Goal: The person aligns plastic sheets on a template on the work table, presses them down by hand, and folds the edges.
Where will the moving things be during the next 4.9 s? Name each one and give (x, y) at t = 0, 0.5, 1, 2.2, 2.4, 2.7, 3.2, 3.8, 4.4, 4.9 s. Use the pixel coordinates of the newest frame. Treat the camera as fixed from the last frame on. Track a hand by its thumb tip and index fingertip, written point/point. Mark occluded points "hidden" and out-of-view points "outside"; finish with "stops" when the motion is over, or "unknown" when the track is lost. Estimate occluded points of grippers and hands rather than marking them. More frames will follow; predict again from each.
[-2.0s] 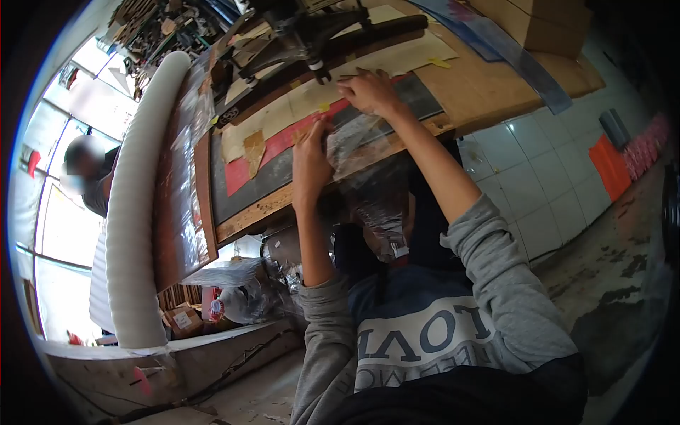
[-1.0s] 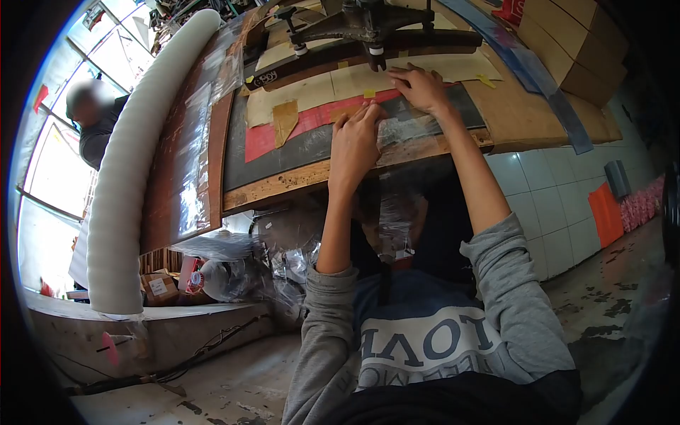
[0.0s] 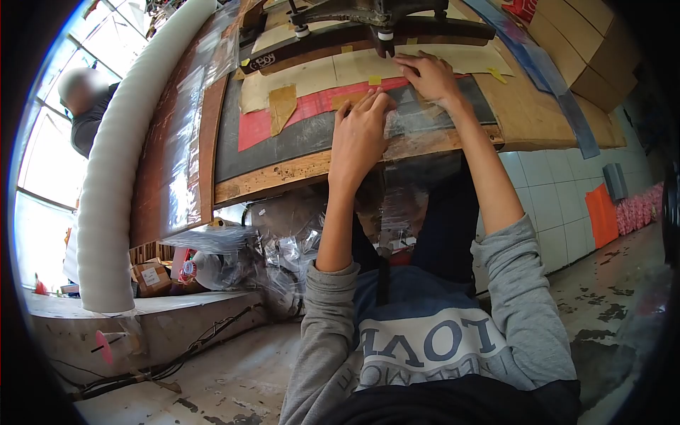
left hand: (382, 119)/(388, 95) (386, 121)/(388, 106) (381, 120)/(392, 102) (387, 114)/(388, 108) (386, 117)/(389, 109) (386, 119)/(387, 109) (383, 119)/(389, 108) (384, 116)/(385, 111) (381, 133)/(389, 104) (390, 126)/(389, 104)
right hand: (398, 67)/(393, 58) (401, 68)/(395, 59) (401, 67)/(396, 58) (409, 75)/(400, 59) (409, 74)/(400, 59) (423, 40)/(415, 51) (659, 155)/(531, 128) (470, 78)/(464, 63) (418, 112)/(431, 90) (421, 111)/(427, 98)

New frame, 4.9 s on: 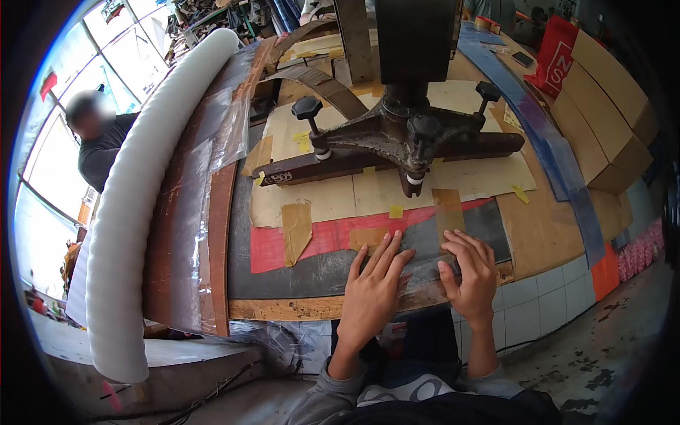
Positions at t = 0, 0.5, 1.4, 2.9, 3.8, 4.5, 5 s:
clear plastic sheet: (424, 268) (424, 267) (424, 266) (438, 271) (438, 268) (435, 260) (435, 252)

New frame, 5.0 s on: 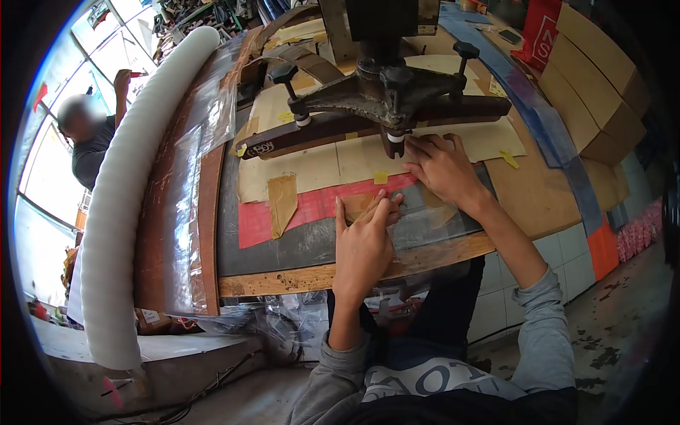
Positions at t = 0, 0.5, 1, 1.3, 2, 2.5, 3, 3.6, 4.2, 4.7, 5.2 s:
left hand: (385, 222)/(392, 196) (379, 227)/(393, 200) (384, 222)/(394, 203) (381, 223)/(390, 202) (376, 222)/(388, 184) (372, 221)/(386, 184) (371, 222)/(388, 181) (369, 221)/(385, 189) (385, 212)/(386, 193) (389, 232)/(385, 224) (399, 235)/(392, 233)
right hand: (406, 167)/(411, 146) (418, 177)/(418, 159) (416, 178)/(416, 152) (415, 176)/(414, 148) (416, 173)/(412, 152) (416, 169)/(414, 150) (417, 168)/(413, 148) (415, 168)/(414, 150) (415, 175)/(415, 158) (413, 177)/(419, 177) (415, 180)/(435, 194)

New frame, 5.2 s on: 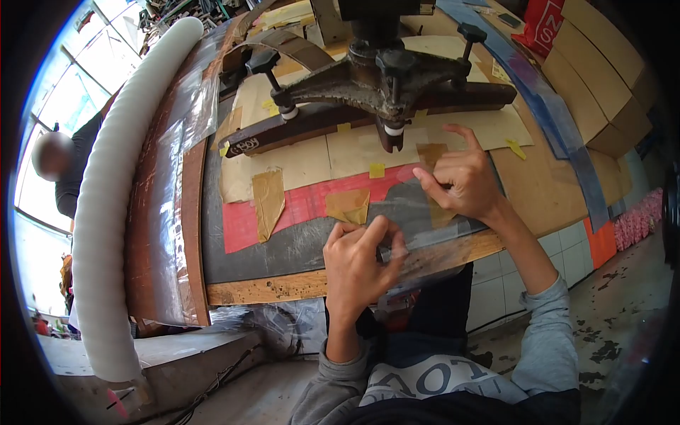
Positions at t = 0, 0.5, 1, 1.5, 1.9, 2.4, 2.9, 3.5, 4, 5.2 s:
clear plastic sheet: (425, 232) (426, 228) (426, 226) (420, 215) stops
left hand: (399, 238)/(392, 237) (399, 239)/(391, 238) (398, 235)/(392, 236) (385, 228)/(385, 211) (389, 217)/(386, 201) stops
right hand: (417, 175)/(439, 190) (424, 152)/(421, 124) (423, 167)/(422, 154) (408, 161)/(410, 135) (407, 155)/(406, 136) (405, 157)/(405, 134) (408, 155)/(404, 135) (409, 151)/(406, 135) (412, 157)/(409, 141) (410, 152)/(409, 137)

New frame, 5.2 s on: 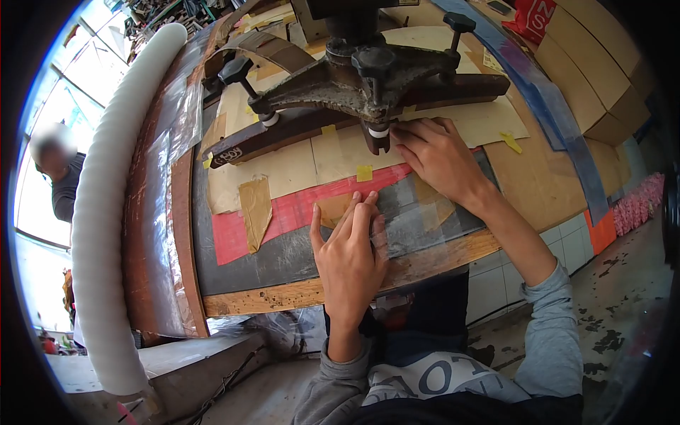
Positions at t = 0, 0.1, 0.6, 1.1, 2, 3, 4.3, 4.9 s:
left hand: (375, 220)/(373, 204) (375, 220)/(375, 202) (370, 226)/(374, 209) (361, 231)/(371, 205) (363, 231)/(372, 205) (363, 229)/(368, 193) stops

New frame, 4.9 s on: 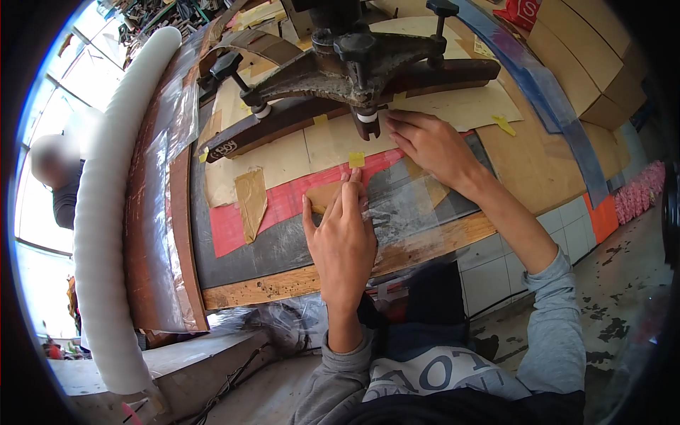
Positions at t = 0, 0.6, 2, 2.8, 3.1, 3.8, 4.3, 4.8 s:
clear plastic sheet: (401, 203) (398, 212) (400, 214) (401, 211) (404, 213) (402, 216) (390, 213) (408, 238)
left hand: (356, 216)/(356, 176) (362, 206)/(359, 190) (374, 208)/(362, 192) (368, 221)/(361, 202) (363, 226)/(364, 207) (366, 227)/(371, 209) (357, 231)/(359, 225) (387, 295)/(384, 295)
right hand: (394, 136)/(391, 125) (422, 189)/(415, 173) (418, 195)/(411, 175) (440, 173)/(426, 158) (440, 178)/(427, 161) (431, 201)/(424, 186) (432, 218)/(427, 210) (448, 160)/(441, 139)

